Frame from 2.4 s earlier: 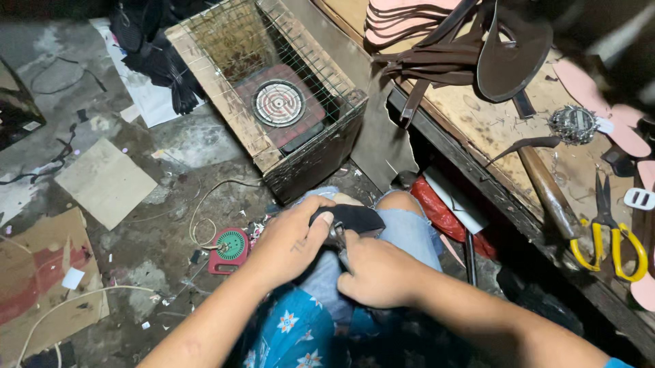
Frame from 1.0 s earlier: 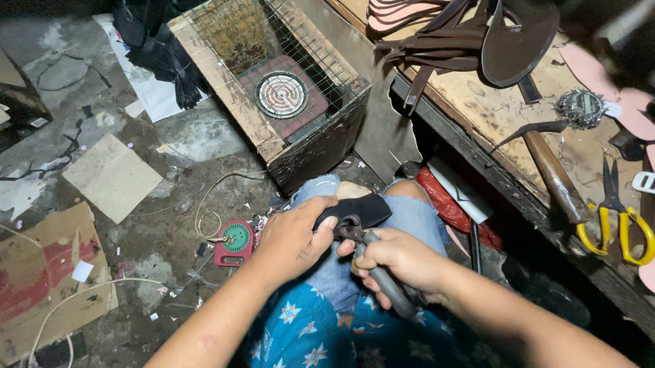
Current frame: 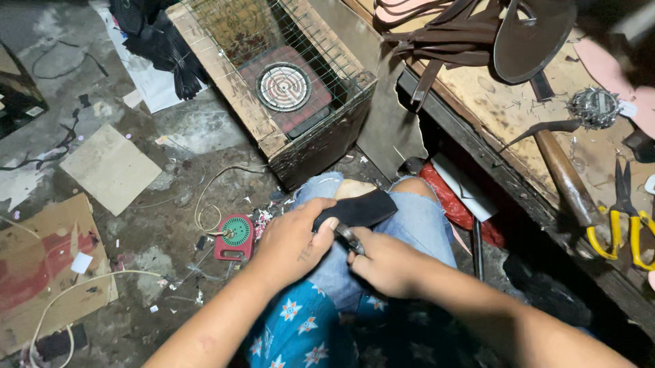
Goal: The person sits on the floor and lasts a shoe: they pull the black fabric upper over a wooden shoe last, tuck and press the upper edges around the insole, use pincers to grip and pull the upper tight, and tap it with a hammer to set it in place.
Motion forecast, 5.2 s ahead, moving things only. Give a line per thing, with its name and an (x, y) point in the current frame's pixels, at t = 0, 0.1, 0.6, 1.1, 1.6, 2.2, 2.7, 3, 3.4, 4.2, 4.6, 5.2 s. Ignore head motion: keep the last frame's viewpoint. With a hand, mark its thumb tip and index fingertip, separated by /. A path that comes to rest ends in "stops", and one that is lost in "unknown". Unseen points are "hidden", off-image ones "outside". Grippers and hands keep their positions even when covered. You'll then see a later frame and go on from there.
metal pincers: (353, 243) (357, 248) (349, 259) (351, 253) (344, 258) (346, 242) (343, 235) (341, 239) (342, 259) (352, 278) (345, 267) hidden
left hand: (332, 225)/(332, 204) (335, 232)/(334, 210) (322, 205)/(321, 198) (324, 204)/(322, 200) (326, 211)/(323, 203) (328, 223)/(325, 209) (326, 221)/(329, 207) (333, 220)/(334, 203) (325, 208)/(326, 202) (338, 229)/(333, 207) (337, 220)/(332, 216) (330, 236)/(332, 214)
right hand: (356, 261)/(354, 246) (360, 267)/(359, 256) (339, 257)/(331, 247) (342, 243)/(328, 240) (343, 256)/(329, 247) (346, 253)/(350, 243) (342, 252)/(341, 238) (343, 255)/(346, 243) (333, 245)/(326, 250) (341, 263)/(336, 278) (339, 260)/(340, 280) (484, 232)/(507, 212)

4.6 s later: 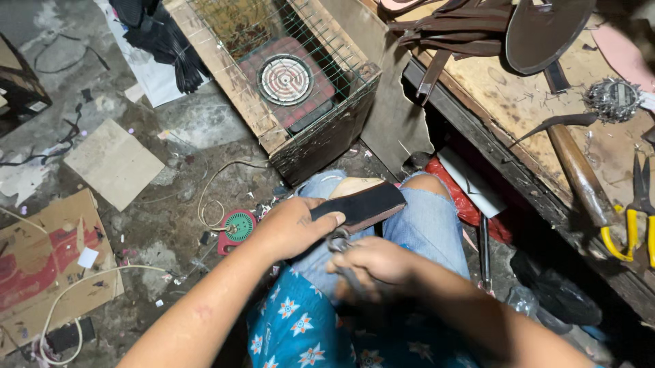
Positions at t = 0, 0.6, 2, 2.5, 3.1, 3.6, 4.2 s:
black shoe upper on wooden last: (358, 205) (359, 211) (349, 224) (347, 218) (293, 223) (309, 210) (310, 195)
wooden-handled cobbler's hammer: (574, 168) (574, 168) (364, 226) (394, 238) (426, 203) (477, 235) (405, 217)
left hand: (339, 219)/(334, 215) (331, 236)/(334, 212) (330, 220)/(332, 208) (332, 221)/(333, 210) (300, 232)/(300, 197) (319, 215)/(309, 184) (315, 192)/(305, 163)
right hand: (341, 259)/(342, 279) (492, 231)/(517, 210) (385, 252)/(393, 235) (355, 248)/(371, 217) (430, 217)/(424, 180) (427, 241)/(442, 187) (394, 232)/(397, 203)

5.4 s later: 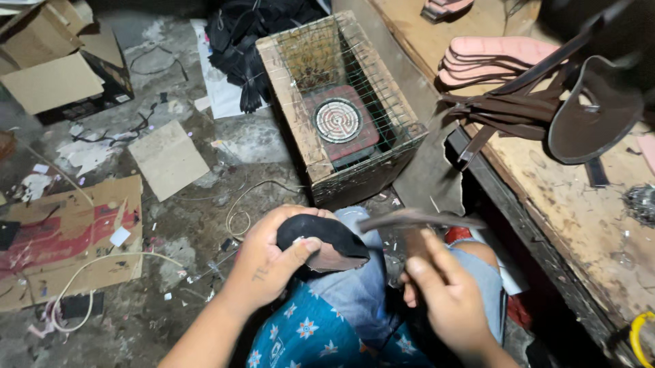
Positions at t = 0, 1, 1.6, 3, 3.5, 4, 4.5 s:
black shoe upper on wooden last: (322, 243) (308, 216) (364, 276) (400, 286) stops
wooden-handled cobbler's hammer: (418, 248) (545, 225) (596, 262) (589, 246) (491, 302) (526, 304) (537, 306)
left hand: (316, 243)/(317, 218) (299, 209)/(292, 184) (328, 226)/(363, 210) (422, 291)/(429, 267) (436, 304)/(425, 261) (433, 298)/(426, 260) (434, 296)/(426, 260)
right hand: (413, 266)/(411, 233) (532, 242)/(549, 214) (453, 284)/(445, 271) (574, 271)/(601, 251) (479, 328)/(484, 305) (506, 322)/(522, 293) (515, 323)/(535, 293)

